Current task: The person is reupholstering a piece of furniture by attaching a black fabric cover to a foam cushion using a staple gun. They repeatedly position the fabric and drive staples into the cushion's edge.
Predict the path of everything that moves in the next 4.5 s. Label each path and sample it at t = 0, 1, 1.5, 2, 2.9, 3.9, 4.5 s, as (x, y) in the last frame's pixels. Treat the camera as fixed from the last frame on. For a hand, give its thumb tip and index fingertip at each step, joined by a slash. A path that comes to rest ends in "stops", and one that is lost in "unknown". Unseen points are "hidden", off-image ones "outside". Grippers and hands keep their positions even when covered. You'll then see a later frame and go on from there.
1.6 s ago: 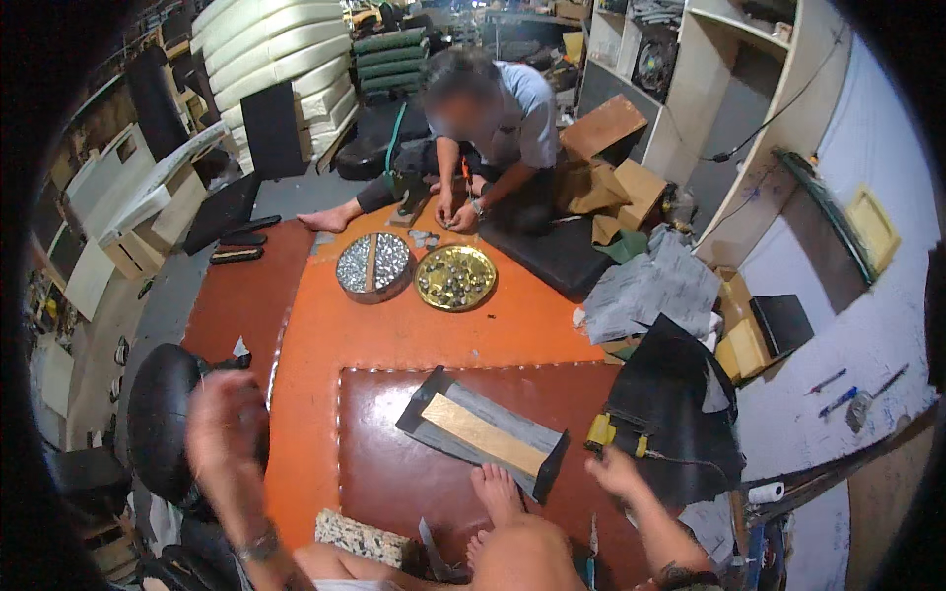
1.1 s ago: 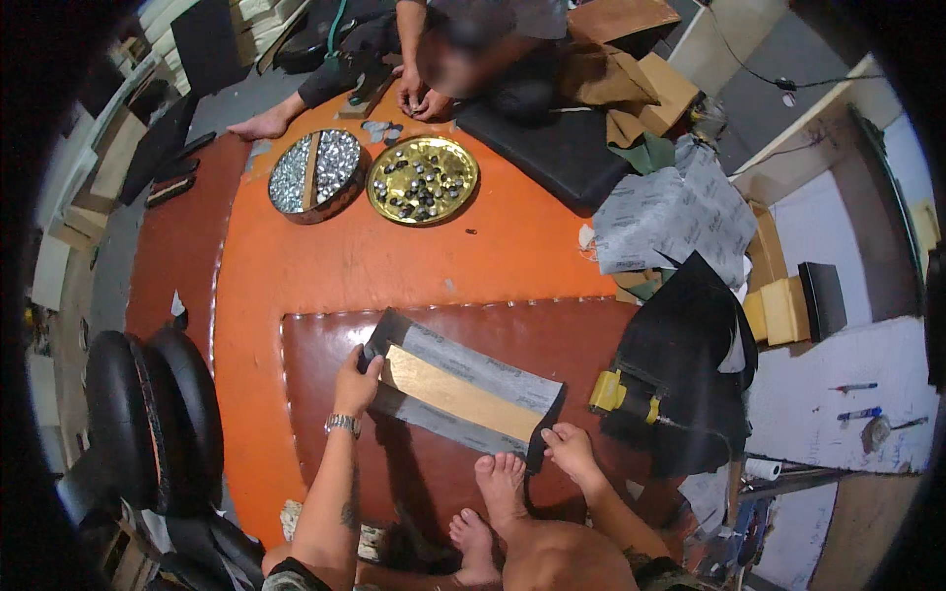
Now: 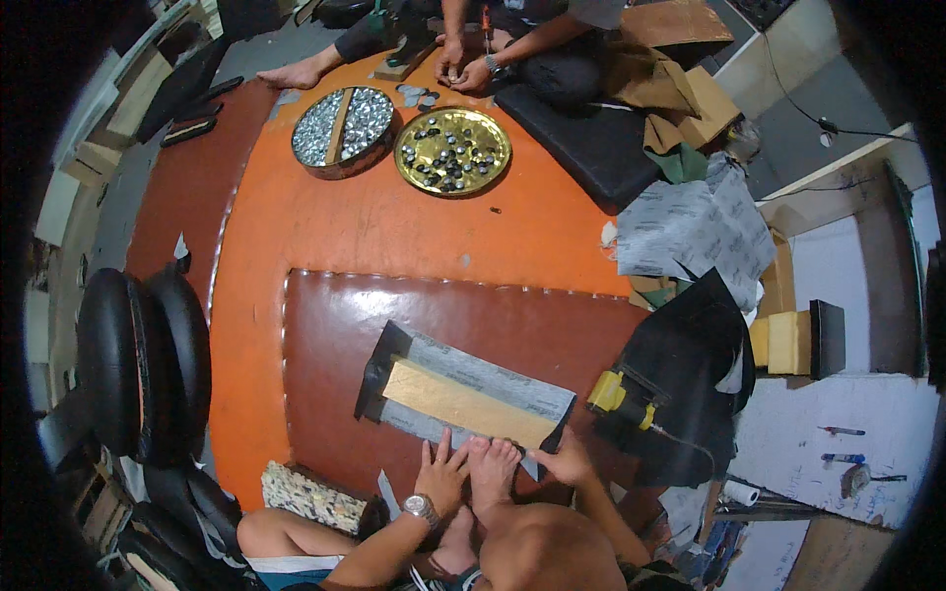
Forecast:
wooden cushion panel with black fabric cover: (467, 403) (471, 418) (473, 413) (475, 412) (464, 409) (447, 414) (456, 409)
yellow pneumatic staple gun: (624, 396) (624, 396) (624, 396) (624, 396) (623, 395) (511, 355) (511, 349)
left hand: (462, 480)/(475, 451) (406, 392)/(371, 372) (407, 390)/(373, 371) (405, 394)/(370, 367) (390, 421)/(370, 397) (397, 409)/(391, 409) (428, 410)/(424, 402)
right hand: (532, 448)/(551, 423) (551, 457)/(567, 455) (553, 450)/(571, 452) (549, 450)/(563, 448) (623, 413)/(635, 393) (434, 395)/(404, 382) (474, 350)/(463, 328)

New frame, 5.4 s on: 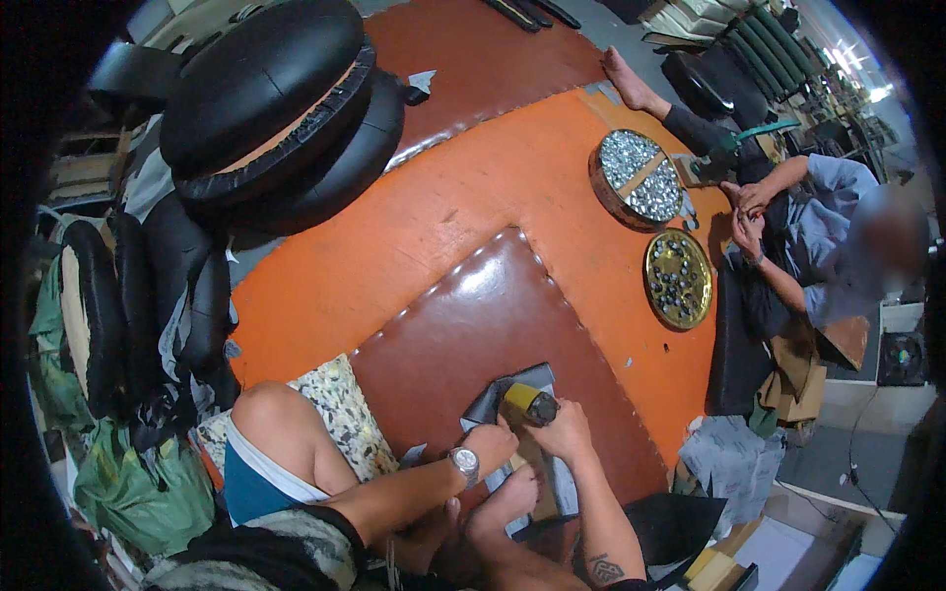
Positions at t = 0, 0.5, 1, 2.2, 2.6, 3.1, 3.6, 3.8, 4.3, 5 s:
wooden cushion panel with black fabric cover: (528, 451) (528, 448) (517, 444) (522, 454) (524, 455) (519, 455) (523, 455) (520, 456) (496, 449) (582, 383)
yellow pneumatic staple gun: (532, 406) (550, 400) (602, 416) (601, 406) (596, 412) (523, 414) (616, 452) (632, 492) (618, 505) (618, 505)
left hand: (500, 445)/(498, 439) (504, 442)/(501, 436) (478, 386)/(475, 384) (497, 392)/(479, 380) (497, 392)/(483, 372) (496, 393)/(486, 374) (492, 395)/(480, 375) (484, 390)/(472, 371) (479, 369)/(480, 356) (502, 460)/(500, 455)
right hand: (526, 425)/(538, 410) (551, 420)/(560, 400) (520, 373)/(522, 392) (598, 422)/(628, 409) (572, 419)/(586, 413) (513, 415)/(515, 416) (604, 458)/(617, 453) (618, 496)/(640, 494) (498, 519)/(500, 517) (547, 436)/(609, 421)

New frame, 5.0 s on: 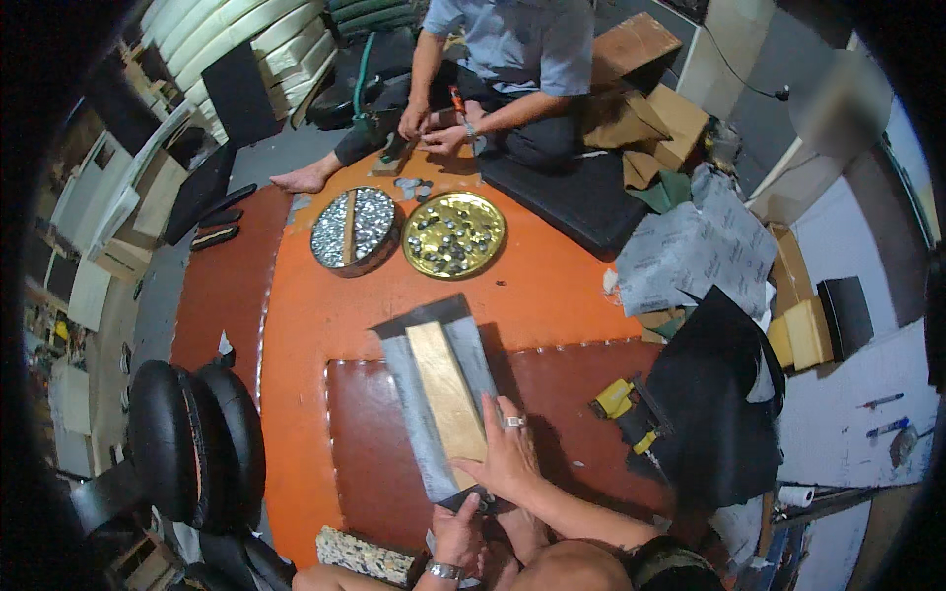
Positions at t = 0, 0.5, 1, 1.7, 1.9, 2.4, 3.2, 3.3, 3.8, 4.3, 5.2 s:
wooden cushion panel with black fabric cover: (446, 396) (477, 408) (519, 476) (516, 470) (520, 468) (524, 472) (503, 466) (503, 466) (511, 470) (516, 473) (529, 476)
left hand: (471, 494)/(472, 492) (491, 491)/(488, 485) (447, 490)/(428, 473) (445, 470)/(436, 457) (450, 467)/(440, 451) (454, 465)/(450, 456) (540, 477)/(543, 461) (569, 476)/(566, 461) (454, 449)/(446, 444) (461, 449)/(453, 446) (466, 447)/(453, 444)
right hand: (458, 456)/(489, 396) (518, 452)/(521, 404) (561, 512)/(557, 475) (546, 477)/(539, 451) (477, 461)/(452, 445) (482, 457)/(459, 442) (527, 424)/(520, 407) (584, 415)/(585, 399) (492, 421)/(464, 406) (475, 446)/(475, 445) (623, 425)/(638, 394)

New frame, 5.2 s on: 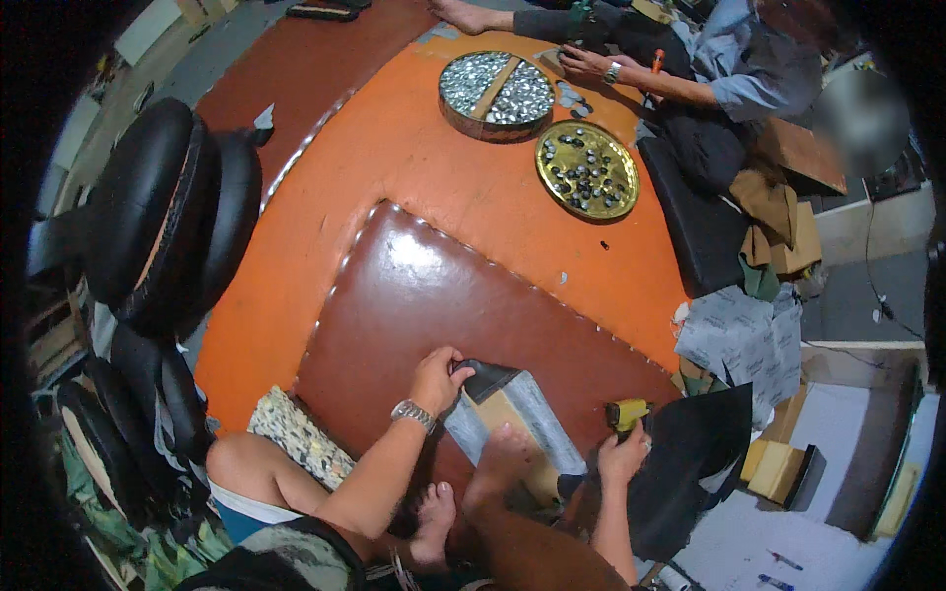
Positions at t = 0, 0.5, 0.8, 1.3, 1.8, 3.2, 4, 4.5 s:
wooden cushion panel with black fabric cover: (511, 434) (513, 432) (493, 433) (495, 432) (491, 433) (528, 443) (516, 437) (493, 398)
yellow pneumatic staple gun: (627, 421) (624, 419) (507, 396) (500, 393) (502, 395) (487, 386) (626, 420) (626, 420)
left hand: (469, 372)/(456, 361) (473, 376)/(463, 358) (474, 378)/(465, 354) (469, 390)/(462, 360) (462, 385)/(457, 374) (501, 427)/(493, 428) (463, 387)/(460, 352) (454, 327)/(446, 304)
right hand: (612, 438)/(639, 420) (604, 418)/(614, 411) (504, 398)/(504, 399) (494, 397)/(502, 389) (498, 396)/(504, 390) (487, 398)/(504, 383) (575, 487)/(578, 488) (532, 455)/(558, 452)

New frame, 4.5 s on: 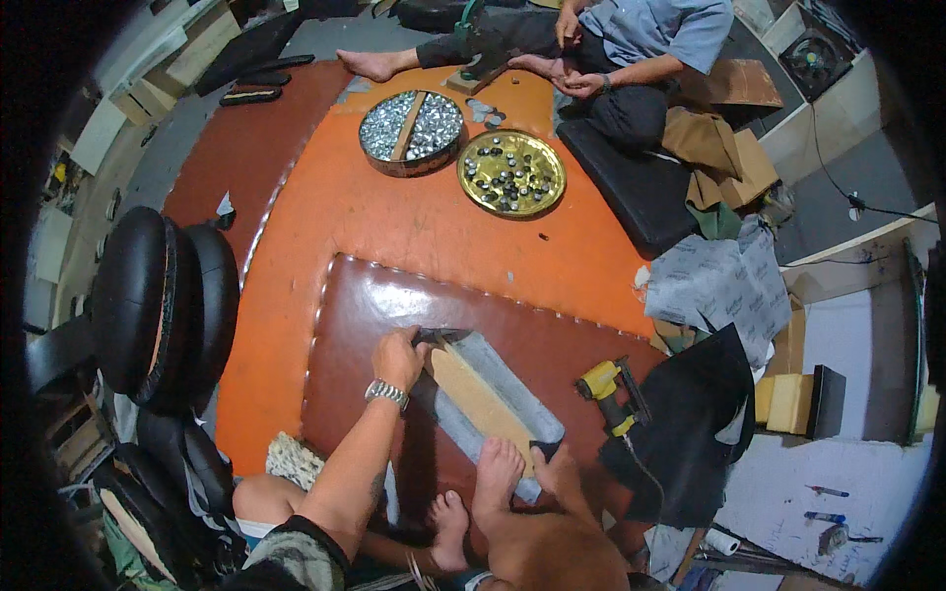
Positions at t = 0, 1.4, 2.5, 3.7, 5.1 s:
wooden cushion panel with black fabric cover: (480, 405) (473, 400) (472, 400) (472, 398) (465, 378)
yellow pneumatic staple gun: (612, 394) (612, 394) (612, 394) (535, 398) (621, 380)
left hand: (425, 348)/(414, 330) (472, 395)/(464, 391) (477, 422)/(489, 401) (489, 437)/(493, 413) (463, 382)/(469, 357)
right hand: (533, 450)/(560, 442) (500, 406)/(505, 399) (493, 426)/(494, 423) (541, 413)/(521, 393) (561, 388)/(585, 382)

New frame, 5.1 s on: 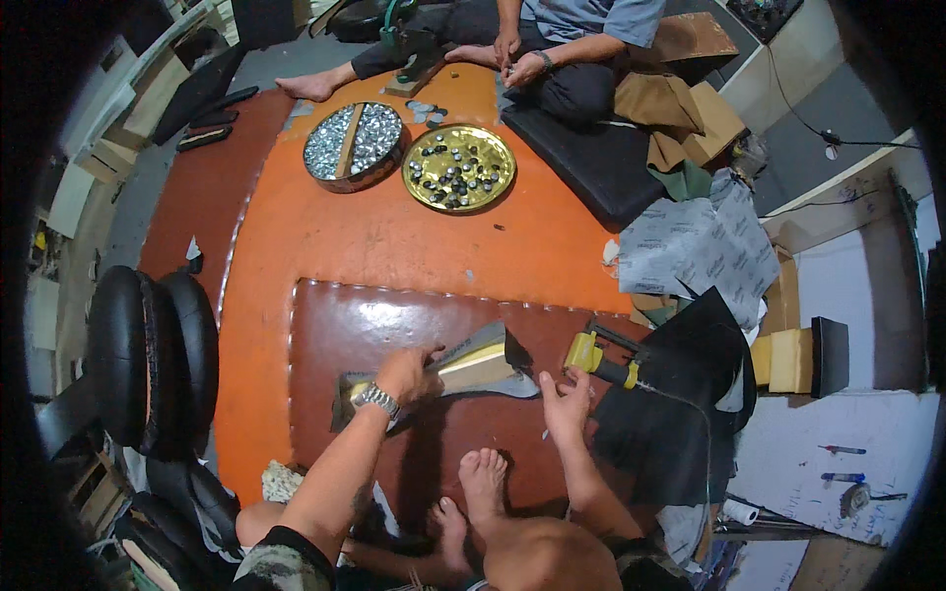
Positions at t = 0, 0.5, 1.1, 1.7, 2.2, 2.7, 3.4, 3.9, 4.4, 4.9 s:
wooden cushion panel with black fabric cover: (440, 378) (461, 423) (458, 423) (457, 417) (454, 426) (450, 427) (458, 426) (453, 426) (448, 426) (464, 412)
yellow pneumatic staple gun: (603, 358) (603, 353) (603, 353) (603, 353) (603, 353) (603, 353) (598, 352) (510, 399) (520, 382) (546, 329)
left hand: (438, 383)/(441, 357) (462, 403)/(465, 391) (440, 463)/(451, 439) (457, 396)/(465, 384) (453, 424)/(453, 419) (460, 442)/(468, 420) (472, 446)/(476, 421) (477, 445)/(479, 426) (465, 448)/(465, 431) (435, 410)/(391, 372)
right hand: (540, 375)/(566, 365) (536, 446)/(543, 437) (539, 429)/(559, 408) (485, 412)/(482, 389) (483, 430)/(483, 427) (481, 435)/(480, 429) (595, 377)/(608, 336) (517, 403)/(494, 402) (525, 390)/(499, 376) (527, 443)/(528, 432)

